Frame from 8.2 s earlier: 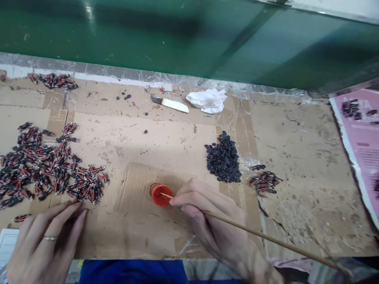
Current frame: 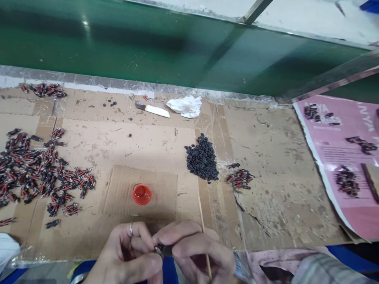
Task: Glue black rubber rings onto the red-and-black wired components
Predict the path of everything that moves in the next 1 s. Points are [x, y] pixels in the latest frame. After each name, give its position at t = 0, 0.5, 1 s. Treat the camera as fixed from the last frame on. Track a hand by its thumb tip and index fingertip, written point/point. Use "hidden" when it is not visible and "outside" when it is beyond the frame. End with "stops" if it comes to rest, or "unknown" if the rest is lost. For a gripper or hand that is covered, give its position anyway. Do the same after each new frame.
left hand: [159, 264]/[151, 252] [129, 226]/[126, 208] [90, 193]/[90, 181]

